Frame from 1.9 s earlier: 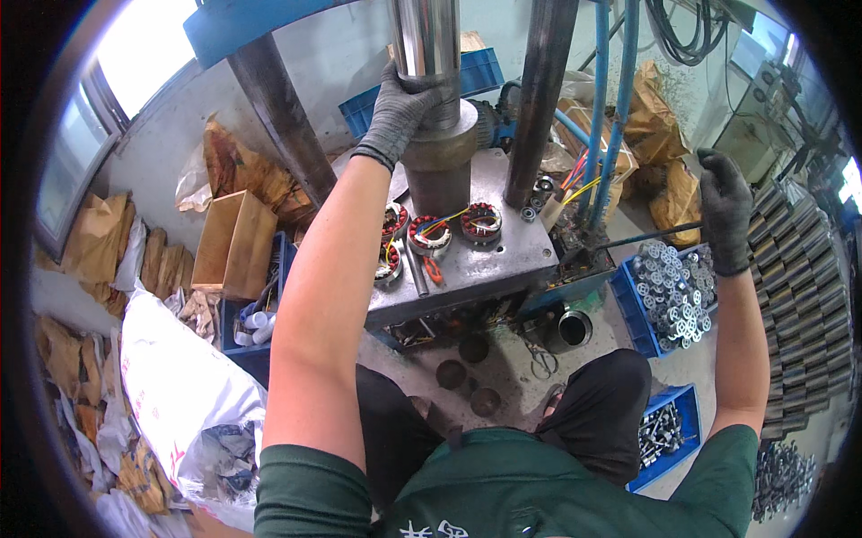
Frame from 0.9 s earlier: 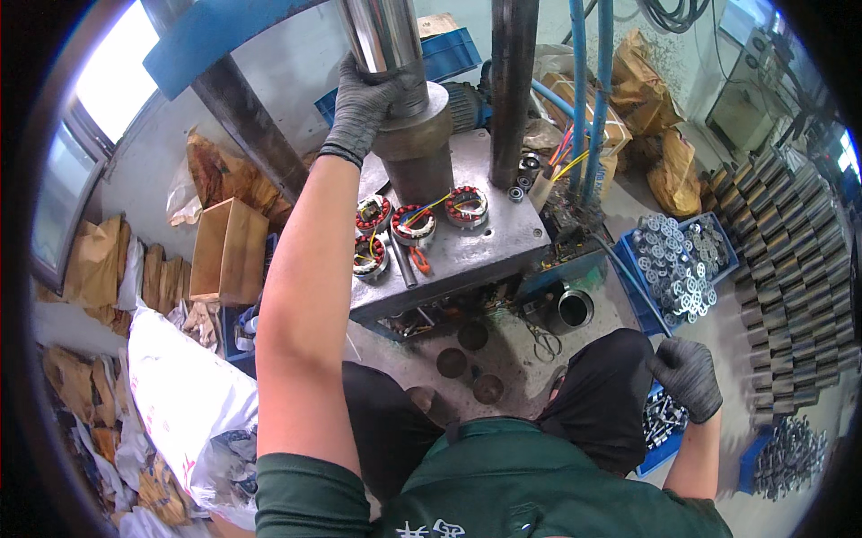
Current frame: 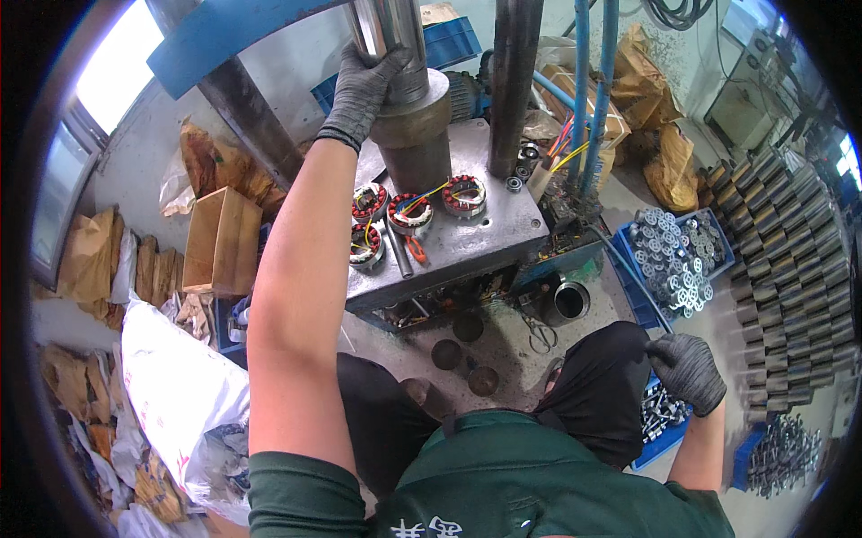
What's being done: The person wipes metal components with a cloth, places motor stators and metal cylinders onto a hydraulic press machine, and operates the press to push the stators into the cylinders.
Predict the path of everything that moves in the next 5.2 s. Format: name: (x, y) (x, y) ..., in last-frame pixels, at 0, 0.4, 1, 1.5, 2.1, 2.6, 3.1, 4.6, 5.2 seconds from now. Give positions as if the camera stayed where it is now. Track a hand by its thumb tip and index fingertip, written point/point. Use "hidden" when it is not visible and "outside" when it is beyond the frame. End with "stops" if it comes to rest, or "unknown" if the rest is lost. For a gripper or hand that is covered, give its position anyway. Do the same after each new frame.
press control lever with ball knob: (640, 285) (639, 283) (640, 278) (640, 277) (642, 271) (643, 272) (655, 219) (679, 278) (679, 278)
shiny steel cylinder housing: (388, 30) (390, 34) (390, 38) (392, 42) (393, 47) (393, 51) (390, 48) (367, 230) (308, 228)
grey metal pressing sleeve: (405, 83) (405, 85) (407, 86) (408, 87) (409, 91) (408, 92) (405, 92) (405, 258) (416, 259)
left hand: (408, 53)/(375, 41) (410, 58)/(376, 43) (416, 58)/(373, 51) (415, 62)/(375, 57) (417, 65)/(377, 61) (420, 66)/(380, 63) (419, 63)/(362, 37) (374, 240)/(371, 215) (311, 256)/(318, 211)
right hand: (655, 361)/(653, 351) (662, 360)/(653, 349) (673, 347)/(659, 330) (673, 346)/(660, 331) (674, 342)/(663, 327) (679, 334)/(668, 318) (701, 176)/(704, 162) (391, 287)/(393, 208) (440, 299)/(447, 223)

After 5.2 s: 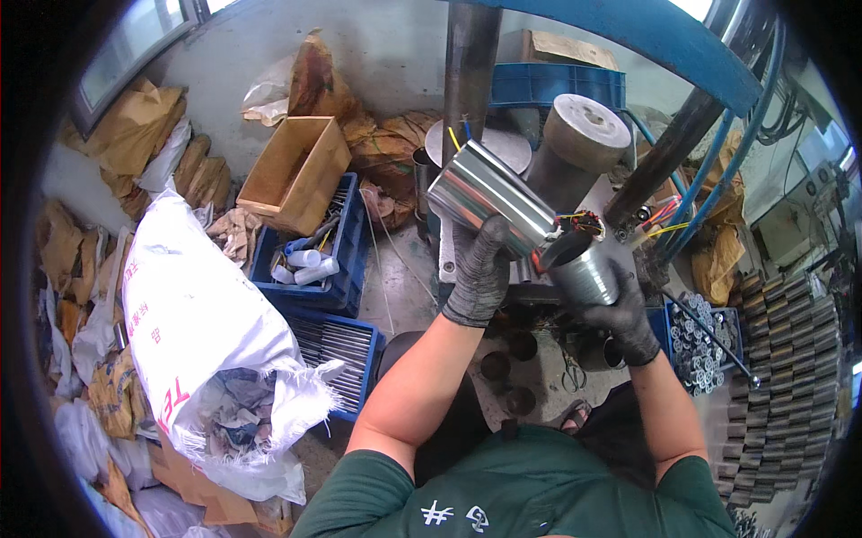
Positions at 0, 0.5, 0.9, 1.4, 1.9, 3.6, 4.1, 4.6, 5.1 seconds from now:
shiny steel cylinder housing: (490, 199) (526, 216) (555, 231) (654, 381) (667, 510) hidden hidden hidden hidden
grey metal pressing sleeve: (582, 272) (622, 113) (608, 104) stops
motor stator with red windings: (585, 226) (585, 226) (585, 226) (585, 226) (585, 226) (581, 253) (647, 151) (613, 69) (611, 72)
left hand: (499, 228)/(493, 187) (545, 245)/(509, 195) (582, 263)/(550, 197) (595, 376)/(623, 335) (546, 325)/(551, 313) (572, 274)/(573, 245) (638, 186)/(635, 140) (620, 81)/(608, 62) (626, 89)/(594, 65)
right hand: (584, 314)/(593, 250) (599, 133)/(628, 114) (603, 167)/(627, 134) (674, 412)/(670, 388) (663, 515)/(664, 514) (748, 374)/(756, 359) (735, 353)/(742, 343) stops

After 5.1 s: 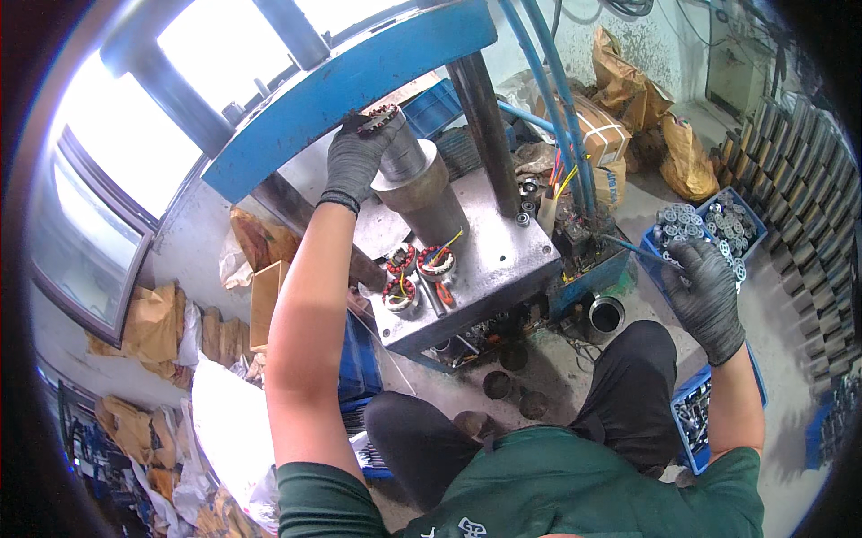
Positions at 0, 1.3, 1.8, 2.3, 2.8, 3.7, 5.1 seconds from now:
press control lever with ball knob: (644, 252) (658, 256) (658, 256) (645, 254) (626, 200) (625, 197) (629, 206)
shiny steel cylinder housing: (533, 403) (535, 405) (495, 343) (428, 328) (353, 259) (319, 150) (356, 89)
left hand: (397, 124)/(375, 123) (402, 219)/(369, 200) (524, 372)/(495, 306) (456, 334)/(445, 296) (341, 270)/(372, 237) (328, 140)/(314, 149) (379, 90)/(347, 88)
right hand: (671, 269)/(673, 250) (534, 411)/(529, 398) (532, 335)/(521, 325) (698, 275)/(683, 256) (640, 117)/(638, 103) (623, 115)/(624, 106) (641, 142)/(642, 132)

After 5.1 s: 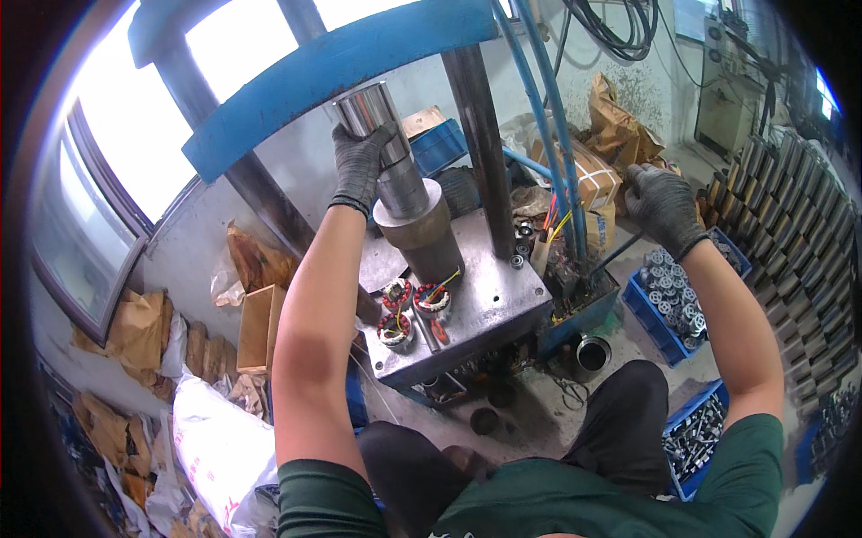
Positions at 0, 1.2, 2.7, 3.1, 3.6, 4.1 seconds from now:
press control lever with ball knob: (620, 250) (633, 314) stops
shiny steel cylinder housing: (372, 124) (376, 133) (387, 146) (389, 151) (391, 156) (392, 160)
left hand: (393, 126)/(361, 120) (414, 166)/(371, 155) (401, 167)/(383, 163) (405, 172)/(376, 158) (412, 171)/(377, 157) (413, 172)/(386, 166)
right hand: (634, 191)/(636, 181) (662, 370)/(663, 364) (664, 376)/(661, 367) (661, 375)/(666, 369) (666, 378)/(661, 368) (669, 374)/(663, 365)

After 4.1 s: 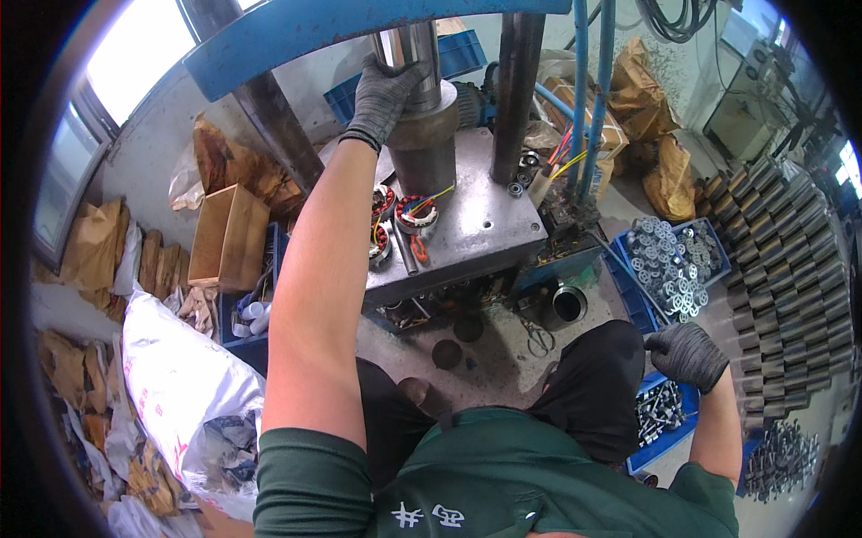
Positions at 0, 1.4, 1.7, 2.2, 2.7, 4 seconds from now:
press control lever with ball knob: (634, 278) (637, 274) (638, 271) (645, 199) (649, 199) (666, 269)
grey metal pressing sleeve: (420, 94) (422, 97) (422, 99) (420, 97) (412, 181) (426, 263)
shiny steel cylinder housing: (405, 51) (408, 60) (409, 62) (407, 59) (355, 158) (376, 233)
left hand: (428, 68)/(395, 58) (429, 74)/(397, 72) (430, 75)/(397, 71) (429, 75)/(388, 54) (375, 171)/(350, 149) (382, 246)/(398, 224)
right hand: (659, 348)/(653, 338) (670, 332)/(658, 322) (671, 330)/(661, 323) (679, 134)/(681, 118) (652, 109)/(675, 103) (394, 275)/(403, 212)

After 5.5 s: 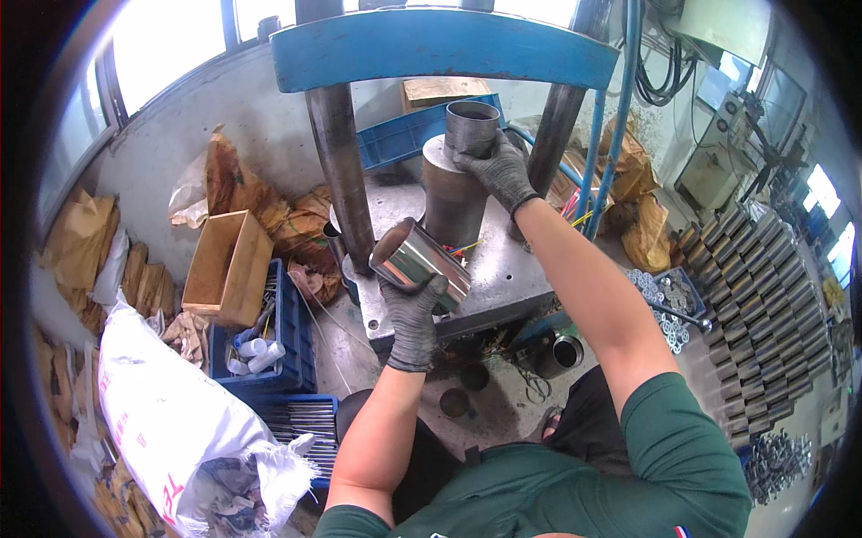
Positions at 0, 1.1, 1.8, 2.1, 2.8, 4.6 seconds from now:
shiny steel cylinder housing: (420, 265) (695, 468) (620, 519) (617, 517) (683, 462) hidden
motor stator with red windings: hidden (704, 473) (626, 522) (620, 517) hidden hidden
motor stator with red windings: (409, 288) (409, 288) (409, 288) (409, 288) (409, 288) (481, 92)
left hand: (442, 282)/(400, 249) (492, 353)/(488, 351) (465, 373)/(461, 370) (447, 379)/(447, 374) (461, 390)/(453, 379) (494, 110)/(476, 84)
right hand: (454, 161)/(481, 136) (692, 476)/(690, 474) (621, 527)/(620, 523) (612, 519)/(607, 520) (683, 448)/(683, 446) (498, 372)/(490, 362)

